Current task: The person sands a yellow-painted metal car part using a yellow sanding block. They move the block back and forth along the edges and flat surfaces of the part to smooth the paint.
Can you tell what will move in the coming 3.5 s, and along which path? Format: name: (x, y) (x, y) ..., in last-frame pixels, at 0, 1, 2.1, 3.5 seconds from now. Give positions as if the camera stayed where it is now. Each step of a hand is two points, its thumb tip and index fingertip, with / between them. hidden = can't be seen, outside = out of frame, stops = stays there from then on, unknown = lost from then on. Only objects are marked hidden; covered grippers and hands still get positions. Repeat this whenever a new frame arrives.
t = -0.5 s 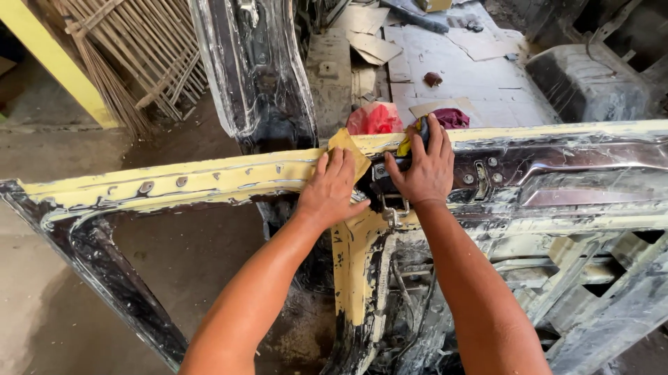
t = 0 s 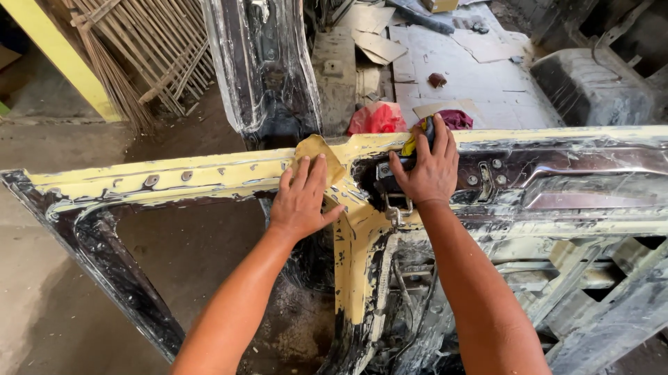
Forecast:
yellow sandpaper sheet: (317, 158) (238, 161) (216, 162) (255, 148)
yellow and dark sanding block: (415, 141) (314, 152) (367, 175) (360, 169)
left hand: (345, 207)/(323, 164) (267, 200)/(241, 163) (246, 216)/(224, 165) (309, 197)/(260, 150)
right hand: (393, 155)/(415, 129) (292, 171)/(304, 139) (352, 190)/(361, 172) (340, 197)/(350, 172)

